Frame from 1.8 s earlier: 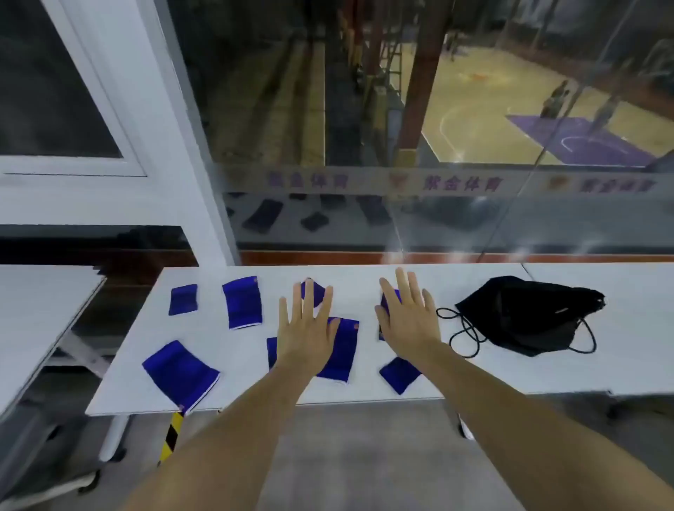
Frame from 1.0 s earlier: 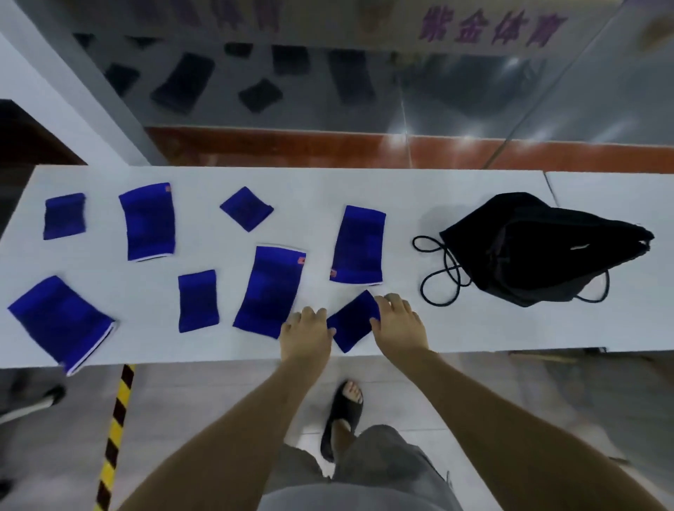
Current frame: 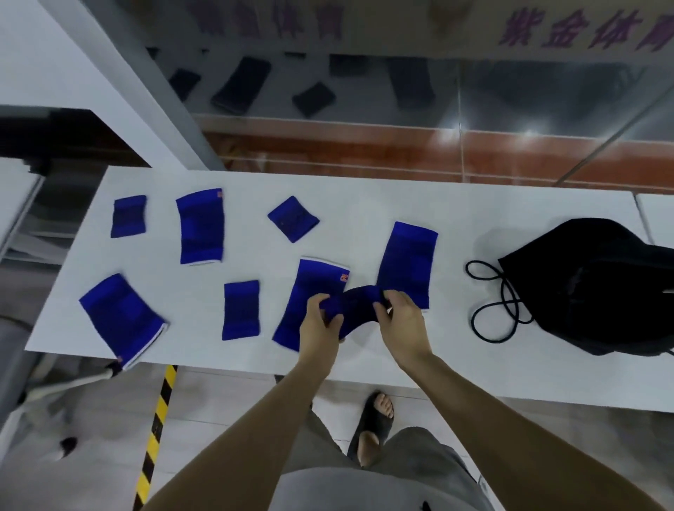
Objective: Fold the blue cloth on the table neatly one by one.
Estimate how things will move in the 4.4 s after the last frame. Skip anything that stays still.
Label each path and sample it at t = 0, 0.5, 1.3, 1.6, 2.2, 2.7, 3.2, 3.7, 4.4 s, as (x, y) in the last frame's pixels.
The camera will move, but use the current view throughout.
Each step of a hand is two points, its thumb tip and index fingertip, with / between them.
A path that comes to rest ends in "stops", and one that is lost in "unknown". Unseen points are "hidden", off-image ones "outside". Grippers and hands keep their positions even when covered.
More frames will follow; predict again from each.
small blue cloth band: (354, 308) (305, 253) (295, 221) (298, 226) (302, 228) (307, 209) (306, 236) (307, 230) (310, 230)
small blue cloth band: (293, 219) (293, 219) hidden hidden (297, 223) (303, 203) (304, 228) stops
left hand: (337, 314)/(327, 295) (274, 241)/(275, 237) (268, 209)/(262, 200) (280, 224)/(273, 211) (289, 220)/(283, 210) (287, 210)/(292, 197) (291, 241)/(294, 237) (290, 232)/(289, 236) (283, 249)/(296, 226)
right hand: (378, 304)/(379, 300) (316, 257)/(321, 247) (308, 216)/(322, 211) (303, 225)/(313, 217) (315, 227)/(317, 220) (319, 213)/(314, 198) (310, 239)/(312, 237) (316, 224)/(323, 231) (315, 221)/(328, 224)

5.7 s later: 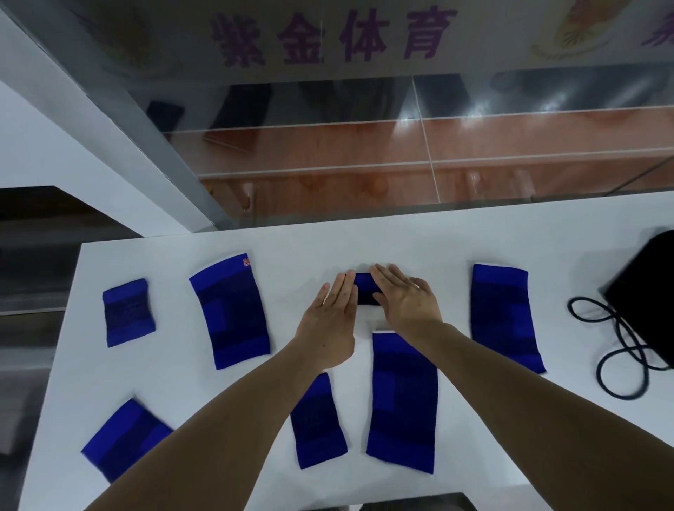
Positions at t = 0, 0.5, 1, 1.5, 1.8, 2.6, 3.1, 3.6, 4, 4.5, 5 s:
small blue cloth band: (318, 422) (318, 422) (318, 422) (315, 416) (314, 415) (163, 384) (106, 329) (118, 313) (123, 318) (125, 314) (129, 344)
small blue cloth band: (128, 312) (128, 312) (128, 312) (128, 312) (128, 312) (128, 312) (128, 312) (130, 313) (132, 315) (134, 313) (134, 328)
left hand: (344, 322)/(353, 280) (333, 339)/(333, 298) (300, 427)/(289, 398) (304, 436)/(287, 413) (302, 426)/(288, 407) (147, 384)/(149, 362) (86, 335)/(89, 318) (92, 323)/(93, 309) (103, 323)/(106, 316) (95, 325)/(103, 310) (110, 363)/(115, 343)
right hand: (377, 290)/(376, 264) (381, 298)/(377, 272) (352, 385)/(342, 366) (337, 414)/(336, 406) (332, 411)/(330, 398) (185, 374)/(183, 356) (127, 320)/(116, 305) (136, 310)/(132, 292) (140, 320)/(138, 307) (136, 303)/(163, 283) (150, 350)/(141, 334)

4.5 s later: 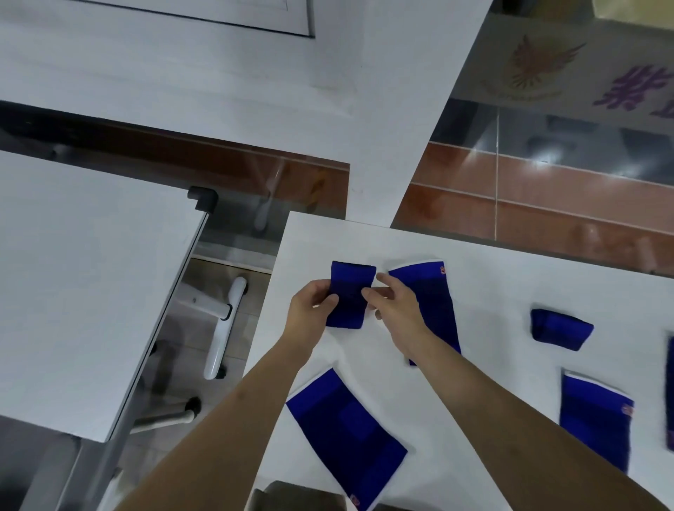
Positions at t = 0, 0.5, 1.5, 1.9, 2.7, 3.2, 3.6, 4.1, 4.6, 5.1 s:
small blue cloth band: (350, 295) (349, 324) stops
small blue cloth band: (350, 295) (349, 308) (349, 317) stops
large blue cloth sleeve: (348, 436) (348, 436) (348, 436) (348, 436) (348, 436) (348, 436) (348, 436) (361, 444) (410, 446) (449, 448)
large blue cloth sleeve: (428, 309) (428, 309) (428, 309) (428, 309) (428, 309) (428, 309) (423, 311) (444, 350) (471, 390) (481, 400)
left hand: (330, 298)/(338, 286) (330, 335)/(336, 318) (322, 339)/(337, 316) (313, 358)/(334, 323) (331, 342)/(344, 305) (331, 339)/(346, 311) (328, 379)/(339, 356) (348, 439)/(356, 396) (373, 458)/(387, 409) (412, 442)/(400, 392)
right hand: (365, 288)/(376, 274) (369, 335)/(364, 318) (359, 315)/(368, 312) (361, 328)/(362, 302) (364, 329)/(364, 303) (371, 329)/(369, 306) (413, 352)/(411, 329) (445, 406)/(436, 380) (485, 418)/(489, 395) (493, 421)/(501, 383)

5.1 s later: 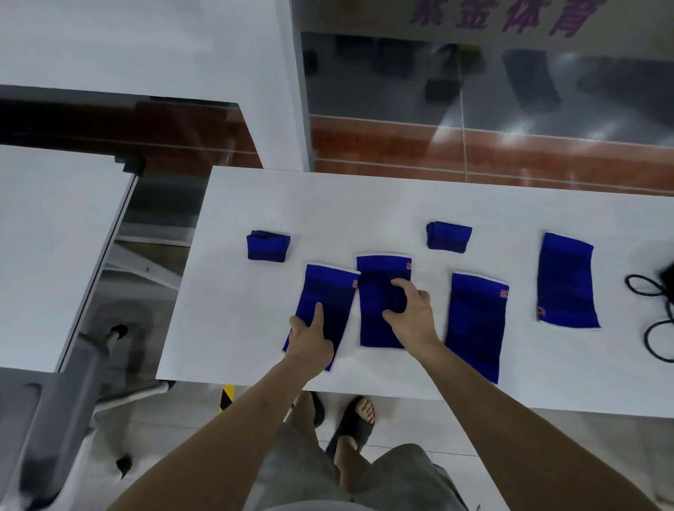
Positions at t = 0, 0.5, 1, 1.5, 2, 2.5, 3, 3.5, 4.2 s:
large blue cloth sleeve: (323, 313) (317, 290) (317, 290) hidden hidden hidden (345, 263) (338, 292) (336, 295)
large blue cloth sleeve: (383, 300) (384, 305) (338, 307) (331, 307) (329, 307) (329, 307) (346, 273) (343, 311) (338, 298)
left hand: (323, 339)/(314, 302) (367, 318)/(359, 300) (313, 331)/(323, 295) (297, 331)/(312, 293) (302, 329)/(311, 300) (320, 280)/(317, 281) (328, 255)/(332, 256) (317, 329)/(331, 316) (315, 302)/(304, 282)
right hand: (388, 312)/(394, 281) (392, 310)/(401, 273) (351, 317)/(351, 280) (341, 321)/(348, 282) (340, 317)/(348, 285) (341, 320)/(347, 287) (373, 255)/(367, 245) (369, 332)/(359, 311) (362, 289)/(367, 295)

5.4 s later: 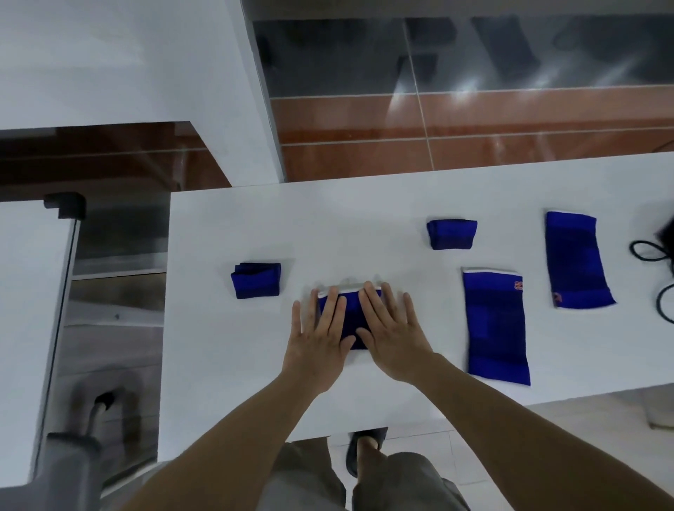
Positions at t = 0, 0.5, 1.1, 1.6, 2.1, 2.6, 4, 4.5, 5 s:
large blue cloth sleeve: (576, 260) (576, 260) (576, 260) (577, 258) (602, 266) (620, 278) (518, 312) (513, 313) (513, 314)
left hand: (349, 334)/(337, 297) (346, 308)/(344, 292) (491, 334)/(490, 308) (515, 334)/(507, 301) (620, 317)/(599, 277) (641, 303)/(630, 278) (493, 274)/(488, 256) (493, 286)/(482, 275) (503, 291)/(481, 282)
right hand: (363, 328)/(367, 294) (385, 314)/(379, 292) (538, 302)/(527, 287) (563, 309)/(567, 298) (635, 273)/(627, 277) (664, 271)/(654, 276) (560, 325)/(549, 320) (545, 333)/(542, 334) (544, 318)/(540, 306)

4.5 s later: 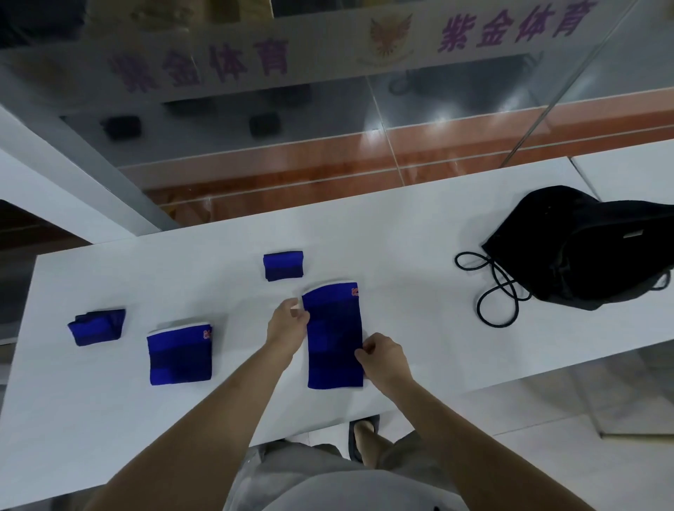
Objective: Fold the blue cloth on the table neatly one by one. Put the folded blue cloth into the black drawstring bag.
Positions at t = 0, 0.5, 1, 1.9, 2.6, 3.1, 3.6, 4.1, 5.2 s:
large blue cloth sleeve: hidden hidden (343, 325) (352, 319) (351, 327) (359, 327) (359, 328) (353, 333) (353, 333)
large blue cloth sleeve: (335, 335) (338, 336) (344, 322) (355, 340) (351, 327) (359, 327) (359, 328) (353, 333) (353, 333)
left hand: (305, 312)/(303, 302) (317, 315)/(306, 308) (334, 298)/(337, 303) (342, 359)/(338, 356) (334, 337)/(321, 327) (342, 351)/(340, 319) (356, 339)/(342, 310) (345, 336)/(339, 305) (254, 293)/(251, 283)
right hand: (363, 351)/(361, 353) (365, 336)/(363, 325) (364, 290)/(368, 289) (381, 338)/(375, 329) (375, 306)/(376, 309) (377, 317)/(374, 300) (373, 334)/(373, 306) (370, 331)/(366, 304) (283, 276)/(285, 255)

